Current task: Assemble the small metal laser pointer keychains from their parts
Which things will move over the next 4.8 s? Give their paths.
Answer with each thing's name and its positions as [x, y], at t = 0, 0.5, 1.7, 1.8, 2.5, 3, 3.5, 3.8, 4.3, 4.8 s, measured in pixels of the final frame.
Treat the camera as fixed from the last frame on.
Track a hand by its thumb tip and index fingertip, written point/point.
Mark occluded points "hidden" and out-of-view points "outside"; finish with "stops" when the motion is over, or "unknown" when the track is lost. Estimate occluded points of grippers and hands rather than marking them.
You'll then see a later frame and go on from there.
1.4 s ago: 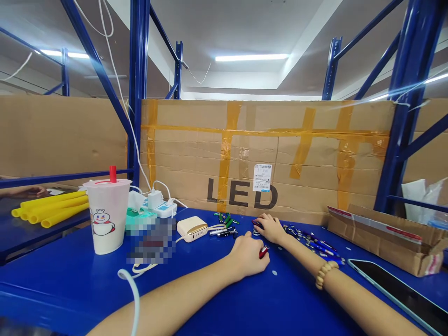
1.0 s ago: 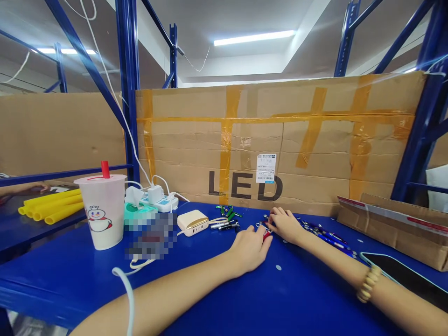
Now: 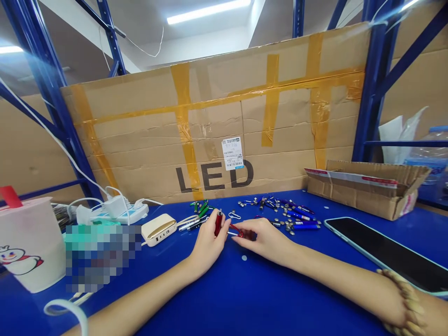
red laser pointer barrel: [218, 224] [223, 226] [229, 232] [228, 231] [225, 225] [224, 221] hidden hidden hidden hidden
left hand: [230, 218]/[222, 228] [232, 221]/[225, 231] [236, 230]/[239, 235] [236, 230]/[240, 235] [232, 223]/[225, 234] [216, 218]/[212, 223] [207, 222]/[213, 222] [216, 228]/[221, 234] [220, 230]/[224, 236] [220, 232]/[224, 237]
right hand: [233, 238]/[236, 241] [234, 238]/[238, 245] [238, 223]/[229, 221] [238, 223]/[228, 222] [235, 217]/[227, 220] [244, 222]/[236, 212] [249, 225]/[241, 223] [254, 227]/[247, 219] [254, 225]/[256, 213] [257, 225]/[252, 225]

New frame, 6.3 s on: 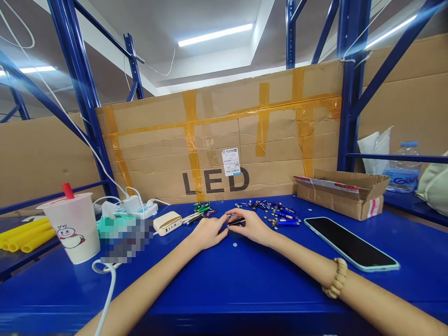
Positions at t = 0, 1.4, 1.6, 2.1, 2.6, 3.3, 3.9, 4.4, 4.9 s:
black laser pointer barrel: [236, 222] [225, 227] stops
left hand: [228, 228]/[227, 222] [225, 229]/[222, 236] [225, 229]/[222, 236] [227, 233]/[224, 237] [229, 226]/[221, 235] [226, 231]/[227, 232] [227, 232]/[226, 235] [225, 227]/[224, 231] [226, 228]/[224, 231]
right hand: [231, 227]/[225, 216] [258, 212]/[260, 206] [256, 212]/[264, 203] [258, 211]/[262, 209] [256, 218]/[252, 222] [243, 232]/[238, 227] [236, 222]/[232, 221] [232, 221]/[224, 218] [233, 223]/[222, 217]

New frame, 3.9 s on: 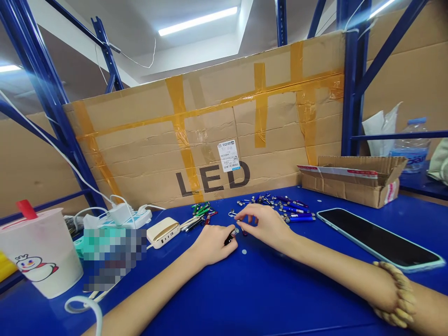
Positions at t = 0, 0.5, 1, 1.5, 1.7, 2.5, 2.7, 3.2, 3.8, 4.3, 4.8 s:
right hand: [243, 225]/[237, 224] [238, 226]/[228, 222] [239, 228]/[226, 222] [238, 232]/[225, 221] [238, 232]/[225, 221] [262, 201]/[258, 196] [270, 210]/[271, 208] [261, 218]/[257, 218] [256, 223]/[250, 224] [255, 226]/[248, 222] [254, 229]/[247, 222]

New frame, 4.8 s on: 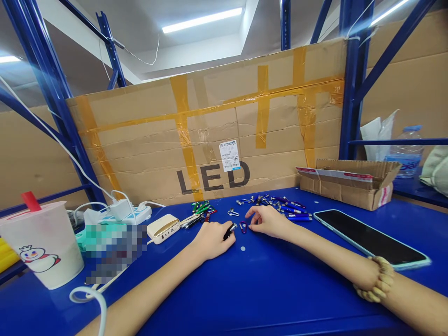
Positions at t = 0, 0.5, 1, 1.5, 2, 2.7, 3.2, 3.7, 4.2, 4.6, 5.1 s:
small silver pointer part: [247, 221] [243, 219] [238, 220] [235, 225] [235, 226] stops
right hand: [253, 227]/[247, 220] [247, 222]/[243, 217] [239, 223]/[238, 218] [238, 228]/[235, 225] [239, 225]/[235, 223] [239, 224]/[236, 223] [239, 228]/[235, 226] [240, 228]/[235, 226] [239, 230]/[235, 228] [240, 232]/[235, 229] [240, 233]/[235, 230]

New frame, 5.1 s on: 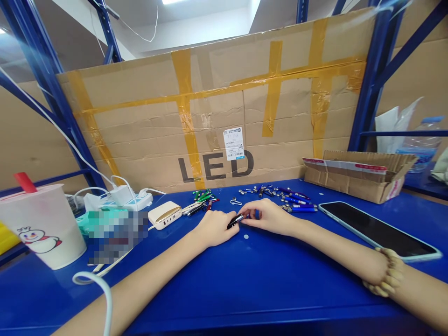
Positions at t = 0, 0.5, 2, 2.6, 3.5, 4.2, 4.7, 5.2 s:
right hand: [244, 222]/[238, 218] [243, 220]/[238, 217] [246, 225]/[241, 222] [249, 218]/[242, 218] [245, 225]/[242, 224] stops

